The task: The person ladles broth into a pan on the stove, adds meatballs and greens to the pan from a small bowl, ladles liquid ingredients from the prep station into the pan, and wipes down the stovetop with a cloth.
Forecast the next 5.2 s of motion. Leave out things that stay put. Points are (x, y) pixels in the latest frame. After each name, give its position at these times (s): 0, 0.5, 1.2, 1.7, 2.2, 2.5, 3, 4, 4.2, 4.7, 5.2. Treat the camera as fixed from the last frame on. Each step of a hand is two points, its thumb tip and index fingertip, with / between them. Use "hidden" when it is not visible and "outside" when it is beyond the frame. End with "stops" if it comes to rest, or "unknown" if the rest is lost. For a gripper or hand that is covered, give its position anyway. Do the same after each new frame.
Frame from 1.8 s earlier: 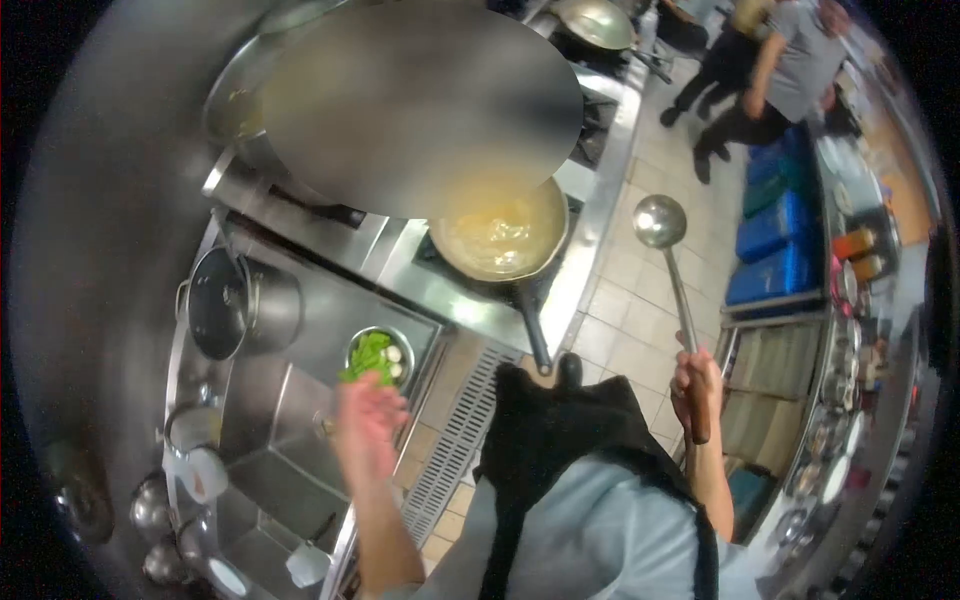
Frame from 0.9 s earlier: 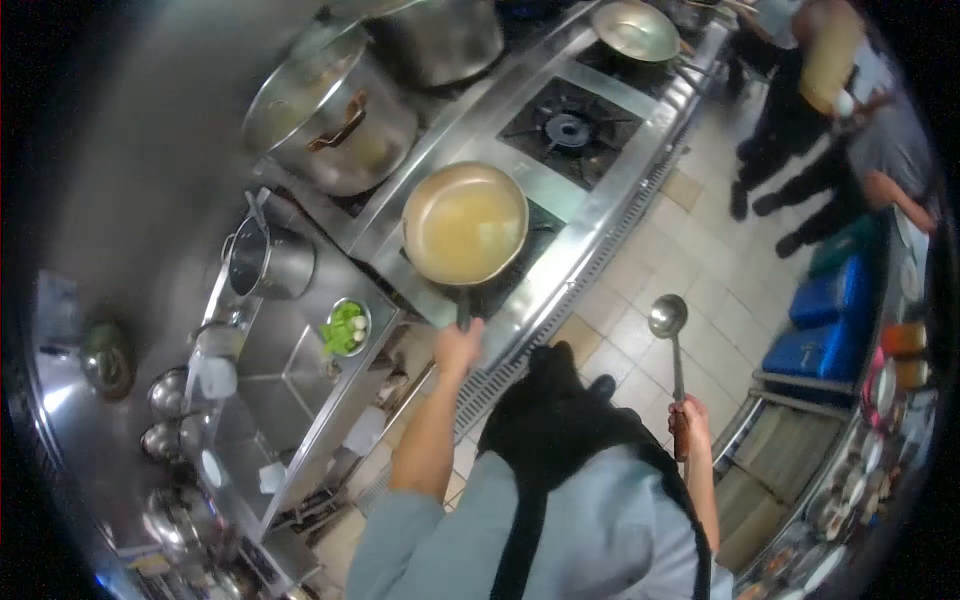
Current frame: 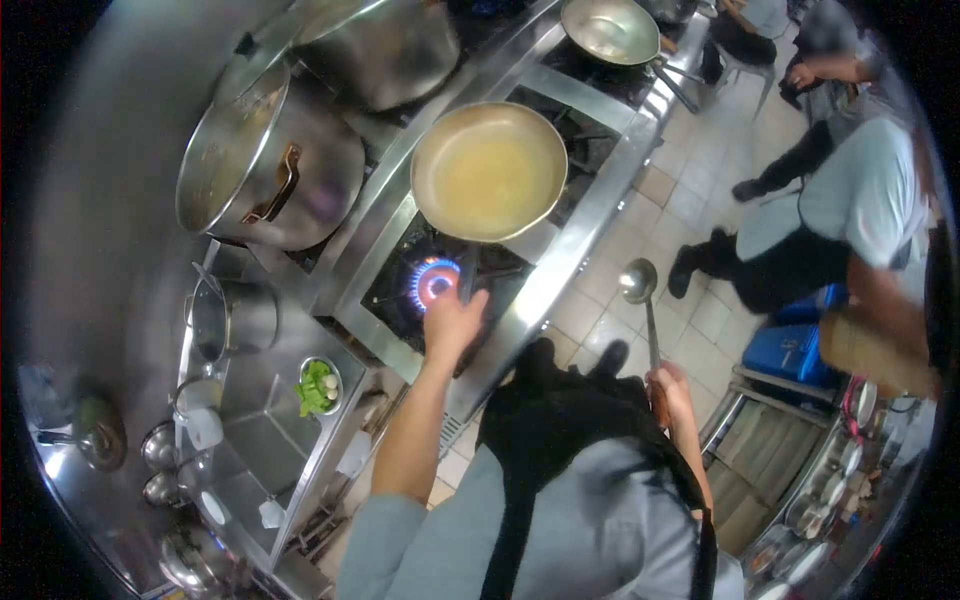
frying pan with black handle: (489, 172) (535, 118) (543, 131) stops
long steel ladle with wooden handle: (651, 330) (701, 292) (742, 289) (758, 255) (756, 260) (739, 245) (715, 238) (731, 304) (688, 278) (665, 287) (725, 243)
left hand: (483, 295)/(465, 304) (551, 223)/(535, 237) (581, 219)/(567, 236) (656, 226)/(630, 225) (622, 205)/(621, 210) (630, 203)/(627, 209) (558, 319)/(538, 330) (539, 312)/(537, 320) (566, 349)/(572, 359) (313, 420)/(310, 432) (328, 407)/(334, 408)
right hand: (656, 374)/(648, 370) (711, 329)/(705, 333) (753, 311)/(747, 319) (772, 278)/(770, 286) (779, 286)/(776, 290) (770, 270)/(765, 272) (751, 255)/(750, 257) (757, 315)/(756, 315) (730, 311)/(730, 313) (707, 314)/(704, 316) (734, 308)/(732, 300)

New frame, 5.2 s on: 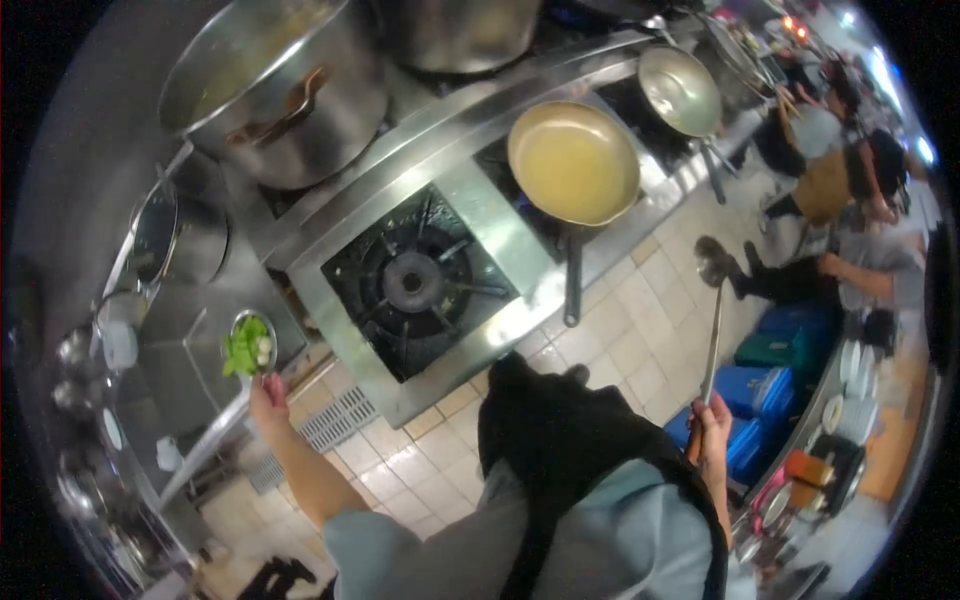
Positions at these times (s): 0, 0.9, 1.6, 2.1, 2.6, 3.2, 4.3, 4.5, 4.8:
long steel ladle with wooden handle: (714, 342) (691, 190) (715, 153) (695, 172) (691, 179) (634, 162) (671, 161) (695, 147) (664, 150)
small steel bowl: (252, 343) (314, 384) (469, 345) (459, 311) (460, 319) (457, 364) (468, 400) (505, 367) (563, 358)
bunch of leafy greens: (245, 345) (295, 383) (453, 341) (440, 306) (440, 313) (435, 364) (448, 397) (482, 362) (542, 357)
white meatballs: (264, 349) (335, 401) (498, 362) (483, 333) (484, 340) (479, 384) (492, 418) (530, 392) (587, 381)
left hand: (255, 372)/(261, 374) (327, 428)/(309, 418) (477, 387)/(440, 386) (459, 352)/(426, 343) (460, 361)/(427, 354) (460, 412)/(425, 405) (468, 444)/(435, 431) (500, 419)/(460, 405) (560, 405)/(516, 397)
right hand: (701, 403)/(701, 394) (703, 257)/(703, 234) (738, 223)/(725, 208) (728, 245)/(715, 233) (724, 249)/(710, 237) (719, 231)/(694, 226) (704, 246)/(701, 215) (714, 220)/(711, 199) (687, 208)/(685, 187)

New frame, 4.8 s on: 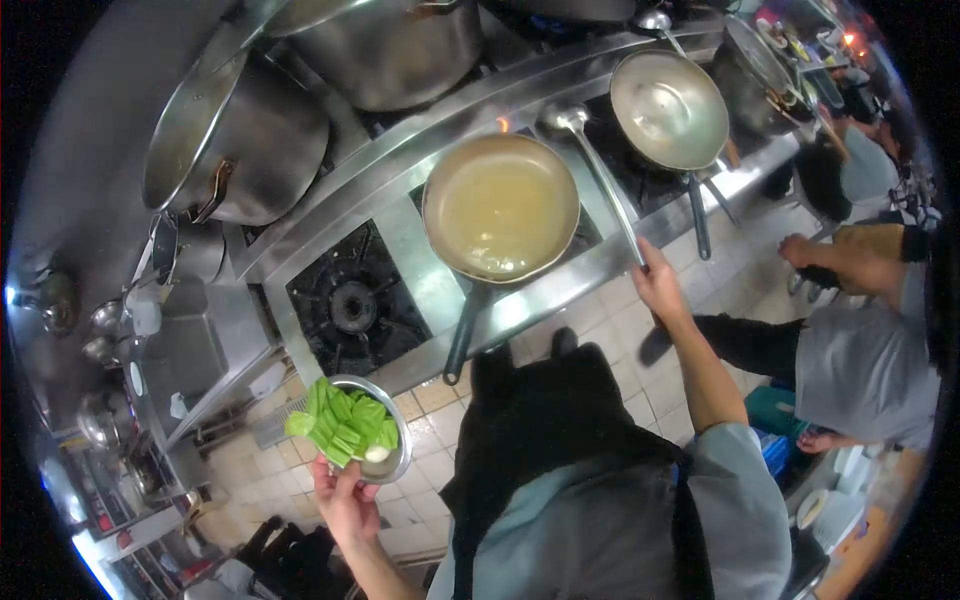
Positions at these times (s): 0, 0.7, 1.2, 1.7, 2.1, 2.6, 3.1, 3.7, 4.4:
small steel bowl: (362, 429) (418, 350) (427, 315) (494, 264) (508, 260) (522, 269) (521, 272) (517, 270) (537, 258)
bunch of leafy greens: (343, 423) (402, 338) (407, 302) (483, 248) (501, 241) (524, 244) (504, 239) (482, 222) (529, 246)
white meatballs: (377, 453) (430, 376) (430, 340) (497, 291) (511, 288) (518, 285) (524, 282) (517, 281) (538, 270)
left hand: (352, 462)/(331, 443) (402, 386)/(384, 367) (399, 351)/(383, 331) (465, 295)/(448, 271) (480, 282)/(430, 235) (538, 273)/(525, 229) (485, 239)/(499, 196) (467, 194)/(474, 171) (504, 240)/(538, 216)
right hand: (636, 268)/(640, 241) (623, 249)/(638, 216) (636, 241)/(651, 215) (518, 301)/(516, 277) (532, 298)/(524, 279) (537, 306)/(526, 283) (539, 309)/(530, 287) (537, 304)/(528, 287) (556, 292)/(542, 277)

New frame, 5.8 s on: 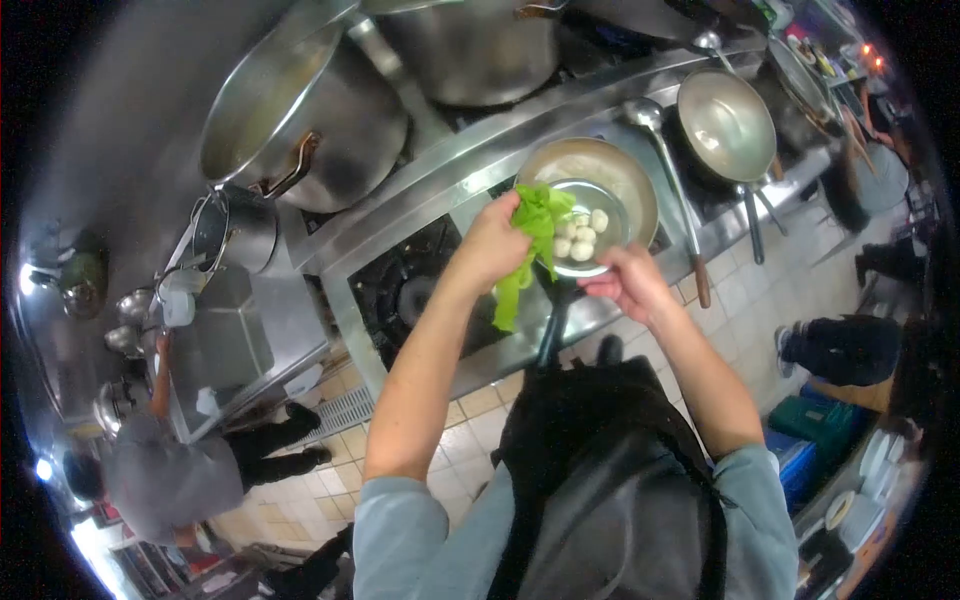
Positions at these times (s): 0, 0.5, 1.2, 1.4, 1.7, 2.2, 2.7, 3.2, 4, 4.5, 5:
long steel ladle with wooden handle: (675, 187) (675, 187) (675, 187) (675, 187) (675, 187) (675, 187) (675, 187) (675, 187) (680, 201) (665, 190) (667, 212)
small steel bowl: (581, 229) (616, 235) (603, 184) (610, 170) (619, 252) (675, 333) (675, 439) (341, 388) (289, 334) stops
bunch of leafy greens: (533, 240) (589, 242) (490, 203) (481, 198) (605, 203) (684, 346) (664, 428) (347, 377) (289, 335) stops
white meatballs: (579, 235) (615, 245) (597, 195) hidden hidden hidden hidden hidden hidden hidden hidden
left hand: (538, 229)/(546, 207) (585, 232)/(598, 210) (499, 184)/(497, 172) (487, 173)/(484, 168) (594, 215)/(597, 180) (665, 361)/(697, 320) (634, 454)/(623, 428) (350, 407)/(340, 396) (279, 377)/(283, 385) (479, 404)/(465, 394) (561, 353)/(541, 331)
right hand: (600, 253)/(587, 255) (629, 264)/(613, 256) (634, 207)/(641, 179) (638, 196)/(648, 166) (633, 280)/(631, 265) (686, 366)/(679, 343) (692, 446)/(681, 427) (640, 421)/(631, 404) (687, 326)/(703, 305) (697, 288)/(702, 271) (693, 351)/(696, 326)

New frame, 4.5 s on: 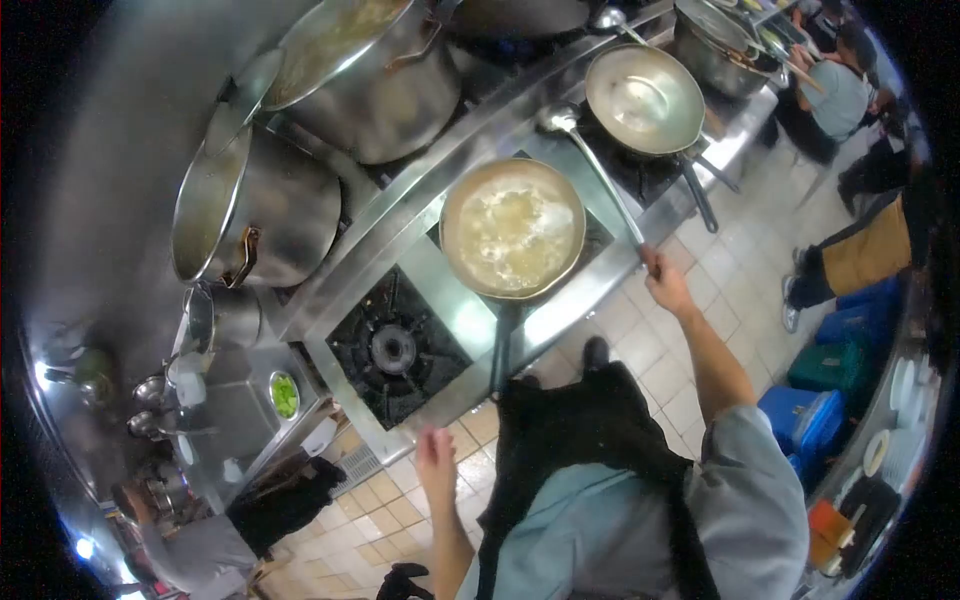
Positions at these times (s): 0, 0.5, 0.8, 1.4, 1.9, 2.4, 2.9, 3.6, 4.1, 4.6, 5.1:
long steel ladle with wooden handle: (607, 183) (605, 206) (615, 238) (817, 290) (816, 433) (777, 491) (783, 503) (784, 498) (767, 515) (773, 510) (775, 508)
left hand: (442, 433)/(432, 426) (510, 374)/(490, 356) (515, 385)/(485, 349) (751, 550)/(759, 540) (750, 590)/(743, 587) (794, 566)/(802, 557) (823, 559)/(830, 554) (817, 577)/(825, 572) (811, 582)/(817, 578) stops
right hand: (648, 276)/(651, 257) (642, 345)/(643, 318) (653, 437)/(660, 409) (704, 581)/(729, 569) outside outside outside outside outside outside outside

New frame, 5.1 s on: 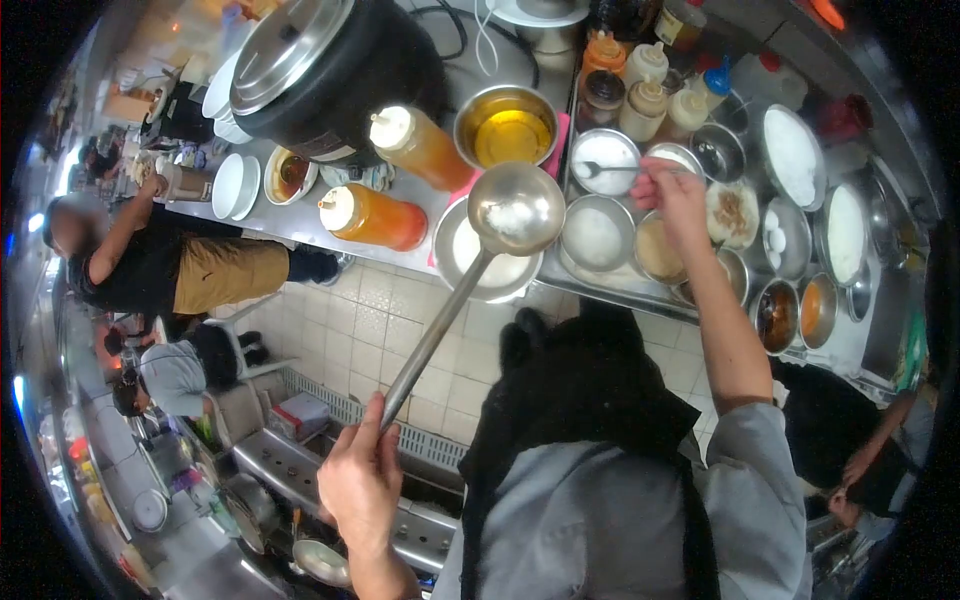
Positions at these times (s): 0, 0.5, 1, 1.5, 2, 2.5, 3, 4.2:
long steel ladle with wooden handle: (454, 300) (455, 300) (456, 300) (455, 294) (470, 262) (505, 232) (510, 245) (490, 285)
small metal spoon: (609, 168) (598, 162) (598, 166) (621, 157) (690, 176) (680, 244) (666, 254) hidden
right hand: (655, 166)/(641, 163) (657, 183)/(642, 171) (619, 174)/(612, 167) (676, 161)/(661, 155) (714, 181)/(698, 169) (713, 255)/(704, 250) (699, 261)/(689, 258) (723, 261)/(713, 245)

